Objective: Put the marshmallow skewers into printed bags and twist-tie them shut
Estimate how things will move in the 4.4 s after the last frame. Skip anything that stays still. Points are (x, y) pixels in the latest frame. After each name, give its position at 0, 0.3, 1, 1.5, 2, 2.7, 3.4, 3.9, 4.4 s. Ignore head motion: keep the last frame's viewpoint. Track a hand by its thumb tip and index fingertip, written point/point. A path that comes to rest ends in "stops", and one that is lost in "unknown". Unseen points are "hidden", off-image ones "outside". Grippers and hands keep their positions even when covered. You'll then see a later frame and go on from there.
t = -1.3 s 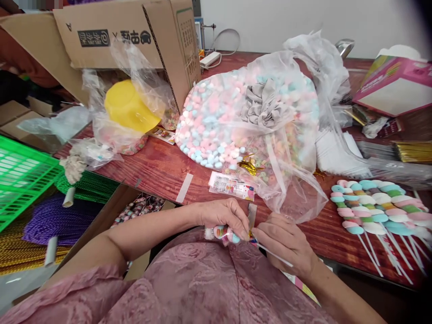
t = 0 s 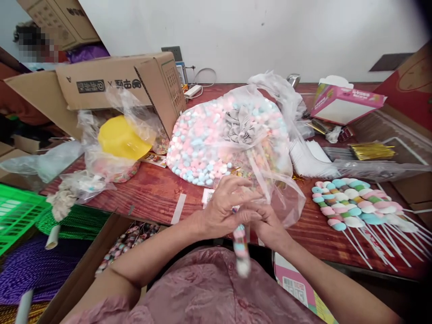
marshmallow skewer in printed bag: (240, 243) (243, 207) hidden hidden hidden hidden hidden hidden hidden
left hand: (254, 211)/(259, 192) (250, 213)/(255, 207) unknown
right hand: (242, 212)/(243, 224) (253, 206)/(250, 211) (219, 236)/(216, 236) (342, 231)/(336, 226) (365, 236)/(363, 230) (382, 217)/(370, 217) (364, 189)/(361, 198) (356, 185)/(355, 192) (360, 185)/(360, 192)

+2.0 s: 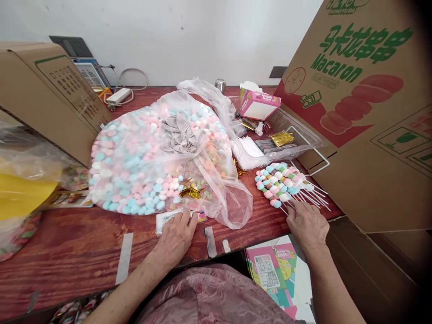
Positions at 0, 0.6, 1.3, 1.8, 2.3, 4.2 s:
left hand: (185, 225)/(194, 217) (185, 221)/(188, 229) (186, 221)/(187, 231) stops
right hand: (292, 207)/(291, 202) (297, 191)/(292, 193) (283, 173)/(284, 180) (279, 172)/(280, 176) (281, 171)/(282, 176) unknown

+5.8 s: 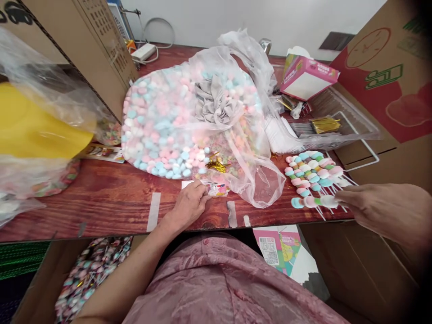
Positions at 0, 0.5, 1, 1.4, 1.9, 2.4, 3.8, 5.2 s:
pastel marshmallow skewer with white base: hidden hidden hidden (245, 201) (248, 205) (240, 209) (244, 212) (234, 212)
clear printed bag: (207, 188) (207, 188) (212, 192) (214, 196) (218, 200) (220, 202) (233, 213) (224, 213)
left hand: (208, 195)/(206, 198) (210, 193)/(210, 199) (212, 197)/(208, 199) (216, 200)/(214, 203) (219, 201)/(220, 202) (220, 203)/(220, 205) (228, 210)/(227, 215) (226, 215)/(223, 208)

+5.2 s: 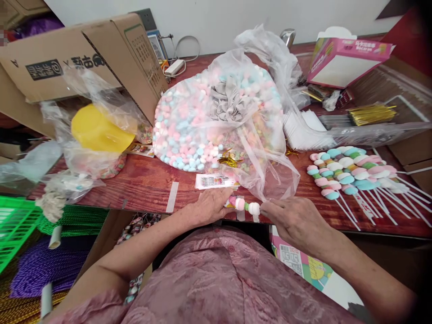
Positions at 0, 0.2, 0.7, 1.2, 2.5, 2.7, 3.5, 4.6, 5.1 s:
pastel marshmallow skewer with white base: (240, 204) (239, 204) (238, 210) (233, 202) (223, 196) (225, 188) (228, 193) (216, 212) (228, 200)
clear printed bag: (229, 202) (228, 198) (237, 210) (232, 202) (223, 195) (225, 187) (229, 191) (216, 212) (229, 198)
left hand: (233, 207)/(232, 200) (227, 201)/(227, 198) (251, 229)/(242, 217) (238, 220)/(241, 207) (232, 178)/(228, 184) (228, 172)/(227, 178) (230, 186)/(234, 195) (238, 194)/(235, 201) (235, 199)/(231, 207)
right hand: (275, 210)/(268, 217) (273, 215)/(267, 222) (258, 214)/(257, 218) (264, 198)/(254, 199) (249, 181)/(239, 165) (241, 180)/(244, 165) (237, 187)/(233, 185) (245, 192)/(228, 193) (244, 189)/(241, 196)

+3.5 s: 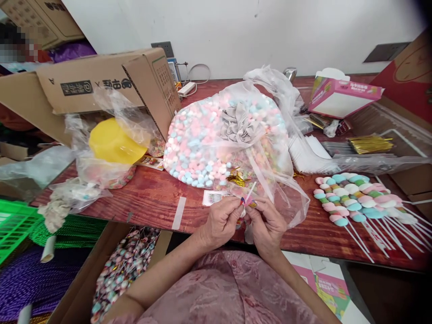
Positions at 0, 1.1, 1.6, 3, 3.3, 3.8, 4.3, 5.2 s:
pastel marshmallow skewer with white base: (241, 214) (229, 234) (239, 221) (220, 227) (231, 228) (238, 228) (233, 224) (237, 223)
clear printed bag: (242, 212) (229, 234) (240, 219) (221, 225) (232, 226) (239, 227) (234, 223) (239, 220)
gold twist tie: hidden hidden hidden hidden hidden (251, 204) (238, 209) (239, 208)
left hand: (244, 208)/(246, 217) (252, 217)/(248, 223) (247, 221)/(242, 228) (234, 211)/(227, 213) (244, 214)/(238, 216) (253, 207)/(250, 214) (240, 216)/(235, 228) (242, 213)/(240, 223)
right hand: (250, 208)/(246, 206) (257, 214)/(240, 215) (255, 210)/(251, 217) unknown

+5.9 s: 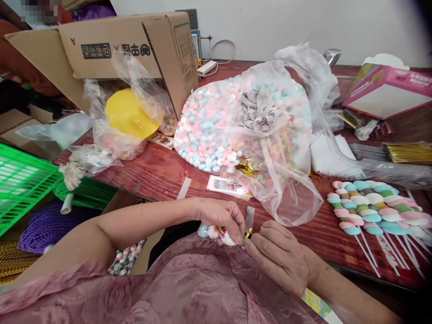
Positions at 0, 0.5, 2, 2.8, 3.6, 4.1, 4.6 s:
pastel marshmallow skewer with white base: (217, 233) (216, 234) (241, 201) hidden hidden hidden hidden
clear printed bag: (219, 233) (218, 235) (242, 199) hidden hidden hidden hidden
gold twist tie: (248, 233) (241, 251) (248, 196) hidden hidden hidden hidden
pastel marshmallow skewer with blue base: (342, 214) (342, 214) (342, 214) (342, 214) (342, 212) (347, 221) (355, 233)
left hand: (244, 249)/(242, 244) (238, 262)/(239, 247) (243, 207)/(246, 203) (173, 211)/(178, 208) (230, 192)/(231, 197) (232, 192)/(236, 195) (237, 192)/(233, 196)
right hand: (259, 257)/(242, 250) (248, 255)/(238, 251) (250, 199)/(252, 206) (246, 220)/(243, 222) (359, 243)/(358, 240) unknown

